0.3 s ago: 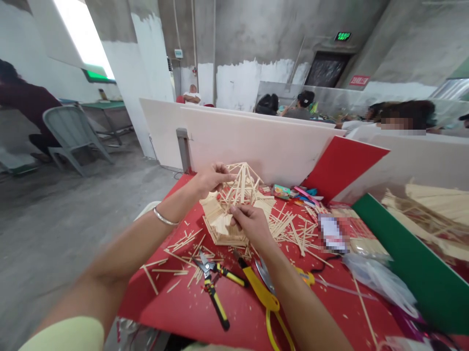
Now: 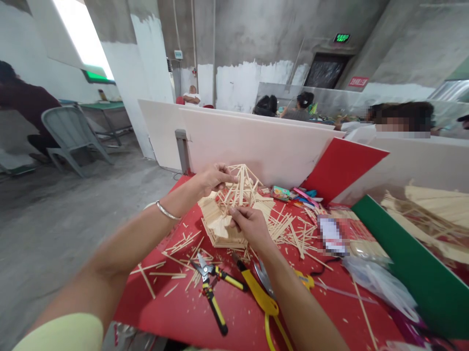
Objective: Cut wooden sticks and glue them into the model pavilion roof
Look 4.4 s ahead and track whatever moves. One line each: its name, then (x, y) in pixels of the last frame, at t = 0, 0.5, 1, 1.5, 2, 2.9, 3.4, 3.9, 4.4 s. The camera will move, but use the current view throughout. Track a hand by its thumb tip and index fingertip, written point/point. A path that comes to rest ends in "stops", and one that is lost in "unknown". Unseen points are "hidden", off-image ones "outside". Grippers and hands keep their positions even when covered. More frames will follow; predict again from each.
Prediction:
thin wooden stick: (237, 192) (238, 193) (239, 190) (239, 190) (240, 190) (236, 201) (236, 225) (244, 243) (242, 280)
left hand: (242, 180)/(228, 174) (243, 180)/(230, 175) (243, 179)/(231, 173) (242, 178)/(231, 173) (242, 178)/(231, 172) (234, 182)/(227, 184) (243, 211)/(237, 206) (251, 235)/(241, 232) (239, 286)/(244, 283)
right hand: (231, 208)/(230, 221) (231, 207)/(230, 220) (235, 206)/(231, 213) (235, 205)/(230, 212) (236, 208)/(231, 208) (235, 219)/(229, 219) (235, 241)/(227, 239) (249, 264)/(239, 263) (253, 289)/(244, 282)

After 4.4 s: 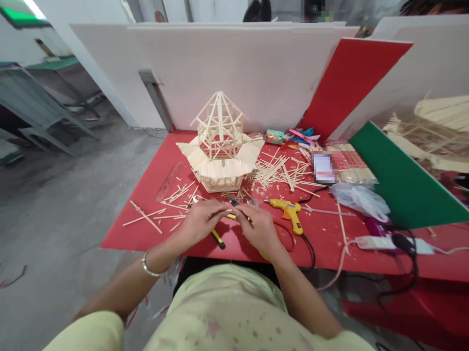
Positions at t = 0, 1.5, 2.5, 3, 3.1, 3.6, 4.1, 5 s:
thin wooden stick: (230, 208) (183, 212) (187, 218) (192, 222) (192, 223) (195, 215) (212, 210) (218, 127)
black and yellow cutting pliers: (218, 232) (206, 224) (209, 225) (212, 228) (214, 231) (212, 221) stops
left hand: (227, 212)/(232, 210) (186, 215)/(191, 218) (187, 220)/(193, 225) (192, 221)/(195, 231) (192, 220)/(195, 227) (197, 216)/(200, 215) (207, 210)/(212, 208) (217, 112)/(204, 110)
right hand: (240, 212)/(233, 210) (224, 246)/(219, 216) (215, 240)/(216, 219) (223, 242)/(216, 227) (223, 243)/(218, 230) (213, 232)/(224, 212) (219, 213)/(216, 214) (219, 143)/(220, 149)

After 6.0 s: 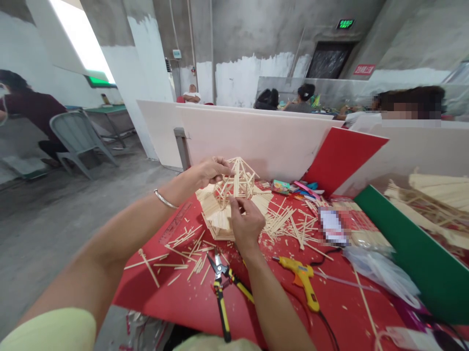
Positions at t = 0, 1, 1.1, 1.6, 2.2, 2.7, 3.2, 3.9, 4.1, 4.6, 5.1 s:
thin wooden stick: (237, 183) (237, 183) (237, 183) (237, 182) (237, 182) (237, 181) (228, 243) (223, 275) (227, 277) (231, 280) (230, 282)
scissors with yellow and red handles: (282, 289) hidden hidden hidden hidden hidden hidden (278, 288) (278, 296) (279, 298) (254, 303)
left hand: (237, 174)/(228, 168) (236, 172)/(228, 168) (237, 172)/(228, 168) (237, 171)/(229, 167) (237, 171)/(229, 168) (237, 171)/(229, 169) (214, 256)/(219, 246) (223, 279)/(229, 280) (225, 280)/(233, 276) (230, 281)/(233, 280) (232, 283)/(235, 290)
right hand: (233, 199)/(234, 200) (234, 200)/(237, 201) (234, 199)/(237, 201) (234, 199)/(238, 201) (234, 198)/(239, 202) (233, 201)/(234, 192) (233, 255)/(228, 249) (283, 320)/(279, 285) (283, 312)/(283, 283) (266, 316)/(275, 286) (248, 314)/(251, 286)

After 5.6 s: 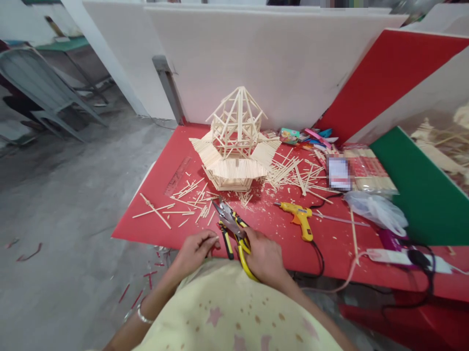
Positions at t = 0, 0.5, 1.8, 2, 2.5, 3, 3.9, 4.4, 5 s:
thin wooden stick: (216, 240) (232, 233) (219, 208) (219, 209) (212, 215) (214, 214) (215, 214) (216, 213) (214, 216)
scissors with yellow and red handles: (241, 235) (245, 212) (243, 223) (243, 226) (238, 227) (237, 228) (239, 226) stops
left hand: (218, 240)/(221, 246) (234, 230)/(237, 234) (224, 209)/(229, 213) (223, 210)/(227, 215) (215, 214)/(219, 221) (214, 213)/(219, 218) (217, 214)/(221, 219) stops
right hand: (244, 245)/(244, 233) (250, 215)/(244, 205) (242, 229)/(238, 217) (245, 231)/(238, 219) (242, 233)/(236, 219) (243, 233)/(234, 222) (244, 232)/(235, 224) stops

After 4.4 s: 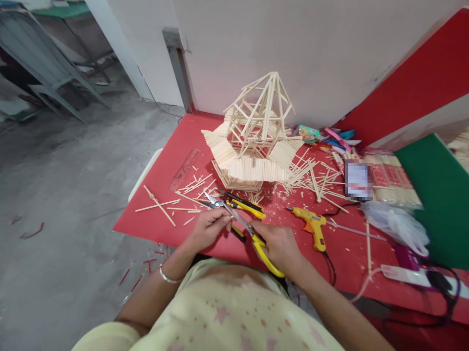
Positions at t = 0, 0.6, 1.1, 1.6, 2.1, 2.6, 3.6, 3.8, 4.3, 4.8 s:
thin wooden stick: (227, 217) (225, 221) (226, 217) (227, 216) (229, 217) (225, 210) (223, 210) (228, 212) (225, 209) (229, 206)
left hand: (229, 217)/(230, 227) (231, 218)/(234, 225) (231, 215)/(235, 220) (231, 215)/(235, 221) (231, 215)/(233, 224) (233, 214)/(234, 214) (232, 214)/(232, 213) stops
right hand: (256, 238)/(250, 230) (256, 237)/(249, 228) (256, 237)/(247, 221) (256, 236)/(250, 220) (258, 236)/(254, 228) (256, 235)/(248, 219) (254, 234)/(249, 222) (254, 234)/(252, 226) (255, 234)/(249, 217) (259, 235)/(255, 220)

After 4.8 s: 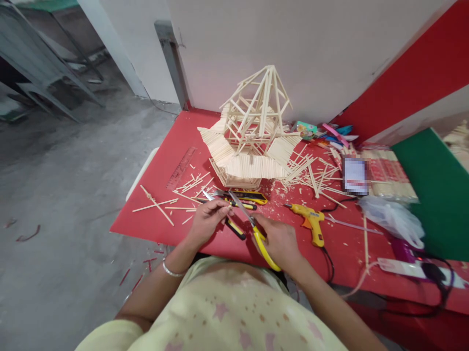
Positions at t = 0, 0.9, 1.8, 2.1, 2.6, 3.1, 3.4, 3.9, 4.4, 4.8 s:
thin wooden stick: (228, 205) (256, 186) (266, 105) (265, 109) (267, 108) (268, 107) (266, 108) (267, 108) (269, 105) (252, 128)
scissors with yellow and red handles: (254, 225) (268, 236) stops
left hand: (228, 209)/(230, 209) (246, 187)/(262, 189) (259, 75)/(240, 85) (266, 88)/(247, 87) (272, 93)/(250, 86) (272, 93)/(253, 83) (271, 95)/(255, 81) (272, 92)/(255, 80) (273, 87)/(253, 84) (254, 112)/(249, 124)
right hand: (258, 233)/(254, 218) (264, 195)/(254, 188) (258, 142)/(262, 140) (254, 141)/(257, 141) (251, 142)/(254, 142) (258, 137)/(264, 131) (257, 138)/(267, 130) (260, 138)/(268, 129) (260, 141)/(261, 131) (250, 162)/(252, 153)

